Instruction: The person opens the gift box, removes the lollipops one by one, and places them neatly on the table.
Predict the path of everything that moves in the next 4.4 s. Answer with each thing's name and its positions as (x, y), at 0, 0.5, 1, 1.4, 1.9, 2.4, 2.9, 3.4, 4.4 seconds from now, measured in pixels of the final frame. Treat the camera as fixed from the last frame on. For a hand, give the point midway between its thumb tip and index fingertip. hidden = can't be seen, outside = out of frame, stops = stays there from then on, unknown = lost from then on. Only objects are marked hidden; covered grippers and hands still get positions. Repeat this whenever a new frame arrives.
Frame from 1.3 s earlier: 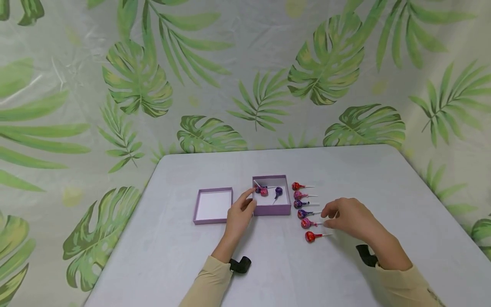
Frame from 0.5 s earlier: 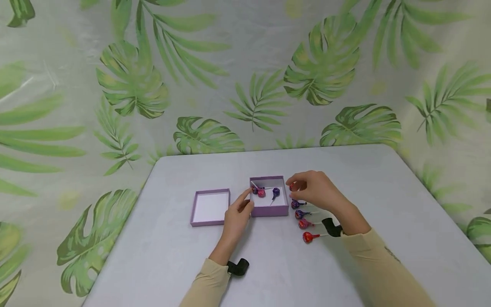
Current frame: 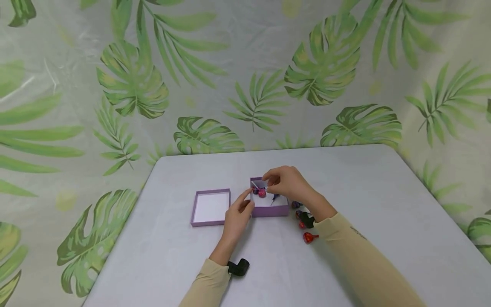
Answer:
pink lollipop: (262, 194) (262, 194) (260, 195) (258, 197) (256, 199) (258, 199) (261, 193) (269, 186) (301, 182)
right hand: (267, 184) (258, 182) (258, 184) (258, 182) (258, 189) (262, 190) (266, 186) (277, 178) (311, 176)

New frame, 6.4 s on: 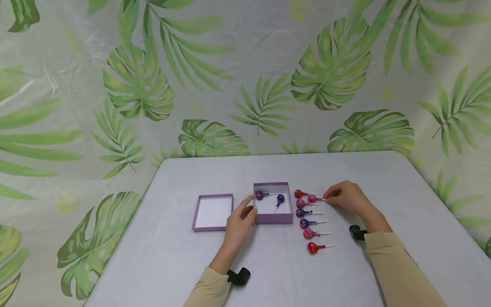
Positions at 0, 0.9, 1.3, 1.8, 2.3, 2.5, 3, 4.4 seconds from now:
right hand: (327, 198) (326, 187) (315, 184) (290, 189) (281, 194) (279, 196) (280, 196) (275, 200)

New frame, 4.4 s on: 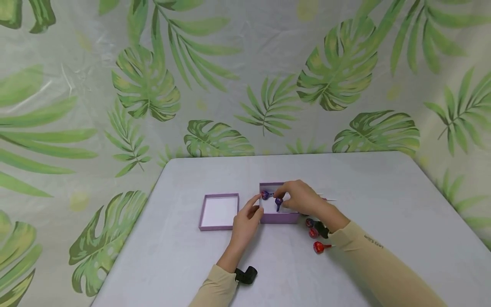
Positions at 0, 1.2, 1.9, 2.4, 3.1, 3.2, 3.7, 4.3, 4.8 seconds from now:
purple lollipop: (278, 202) (276, 195) (288, 185) (302, 181) (312, 180) (313, 183) (318, 193) (321, 200) (319, 206)
right hand: (280, 200) (277, 193) (288, 184) (300, 181) (311, 180) (311, 181) (322, 190) (326, 200) (325, 203)

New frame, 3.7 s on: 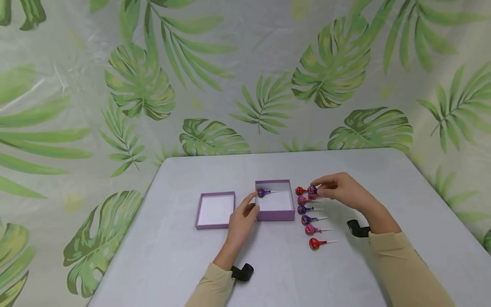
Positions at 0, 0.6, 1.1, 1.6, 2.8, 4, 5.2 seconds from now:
purple lollipop: (313, 190) (316, 198) (314, 203) stops
right hand: (317, 188) (322, 197) (321, 200) (322, 201) (332, 201) (330, 204) (308, 187)

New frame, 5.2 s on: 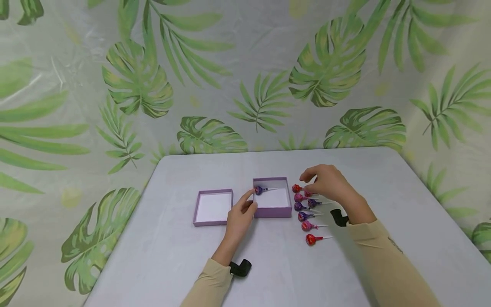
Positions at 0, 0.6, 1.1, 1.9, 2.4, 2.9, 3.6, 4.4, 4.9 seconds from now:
purple lollipop: (259, 190) (259, 190) (259, 190) (261, 197) (261, 199) (260, 197) (267, 195) (289, 197) (299, 198)
right hand: (305, 184) (276, 185) (264, 190) (266, 192) (265, 197) (265, 193) (272, 193) (293, 196) (303, 197)

